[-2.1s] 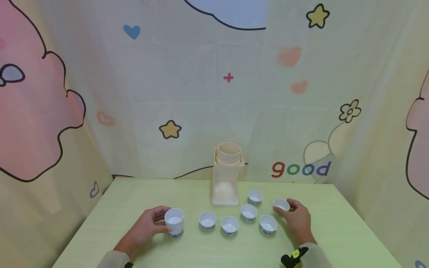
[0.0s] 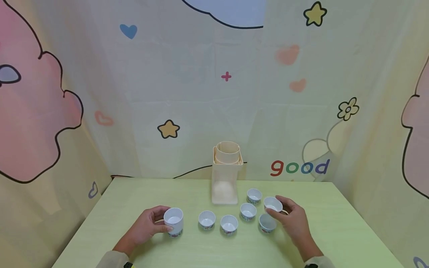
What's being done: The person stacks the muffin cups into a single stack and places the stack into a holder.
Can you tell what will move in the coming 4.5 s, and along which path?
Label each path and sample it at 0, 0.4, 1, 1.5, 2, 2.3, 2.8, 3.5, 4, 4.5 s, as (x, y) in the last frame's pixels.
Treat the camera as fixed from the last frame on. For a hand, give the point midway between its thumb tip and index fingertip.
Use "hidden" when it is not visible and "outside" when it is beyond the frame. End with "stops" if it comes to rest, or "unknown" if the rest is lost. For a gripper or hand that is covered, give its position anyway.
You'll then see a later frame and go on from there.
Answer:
white patterned muffin cup: (273, 205) (263, 209) (251, 210) (236, 213) (221, 217) (213, 217) (202, 216) (184, 211) (177, 211) (174, 212)
right hand: (269, 197) (260, 200) (248, 202) (236, 205) (222, 209) (214, 209) (204, 208) (188, 204) (181, 203) (179, 203)

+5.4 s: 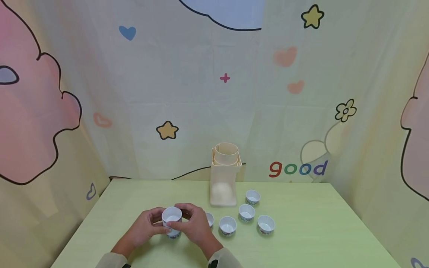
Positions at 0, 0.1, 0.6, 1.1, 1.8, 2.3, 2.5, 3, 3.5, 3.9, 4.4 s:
right hand: (177, 208) (177, 208) (177, 211) (178, 211) (195, 209) (214, 210) (223, 210) (246, 210) (260, 213) stops

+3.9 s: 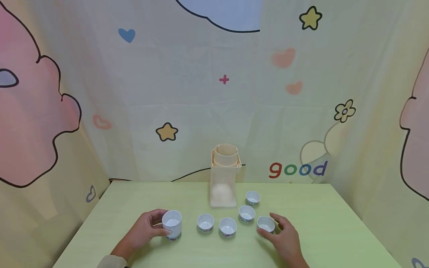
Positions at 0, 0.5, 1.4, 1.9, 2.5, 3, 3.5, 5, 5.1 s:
white patterned muffin cup: (266, 226) (266, 225) (264, 225) (259, 225) (251, 222) (245, 221) (236, 219) (198, 216) (195, 215)
right hand: (263, 215) (262, 217) (260, 216) (255, 214) (248, 212) (242, 211) (234, 210) (200, 208) (198, 208)

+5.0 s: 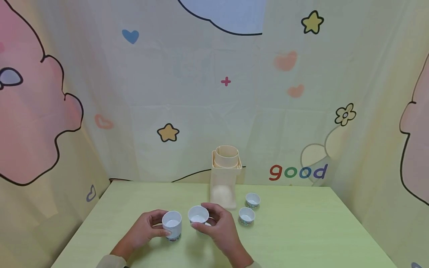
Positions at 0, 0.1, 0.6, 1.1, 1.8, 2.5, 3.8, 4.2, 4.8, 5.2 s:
white patterned muffin cup: (198, 217) (196, 216) (186, 215) (179, 214) (172, 214) (172, 218) stops
right hand: (200, 209) (198, 209) (189, 207) (182, 206) (176, 206) (176, 209) (178, 212) (190, 211) (224, 203) (243, 196)

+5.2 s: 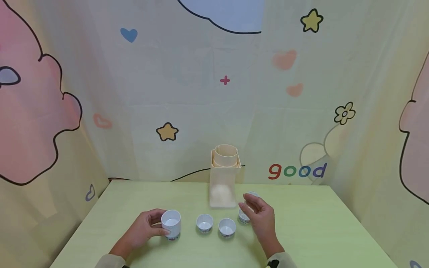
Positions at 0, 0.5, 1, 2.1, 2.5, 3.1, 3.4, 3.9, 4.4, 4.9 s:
white patterned muffin cup: (251, 196) (251, 196) (251, 196) (252, 199) (252, 199) (253, 197) (254, 197) (253, 197) (249, 200) (244, 204)
right hand: (242, 195) (251, 190) (254, 190) (252, 193) (252, 193) (253, 192) (253, 191) (253, 191) (248, 193) (242, 196)

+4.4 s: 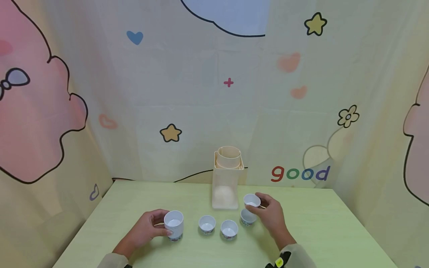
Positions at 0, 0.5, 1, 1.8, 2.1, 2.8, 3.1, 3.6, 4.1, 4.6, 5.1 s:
white patterned muffin cup: (252, 202) (247, 205) (240, 208) (219, 214) (211, 215) (194, 215) (187, 214) (179, 213) (176, 213) (174, 215) (173, 217)
right hand: (250, 195) (245, 198) (238, 201) (220, 208) (213, 208) (197, 208) (190, 206) (184, 205) (180, 205) (178, 206) (178, 209)

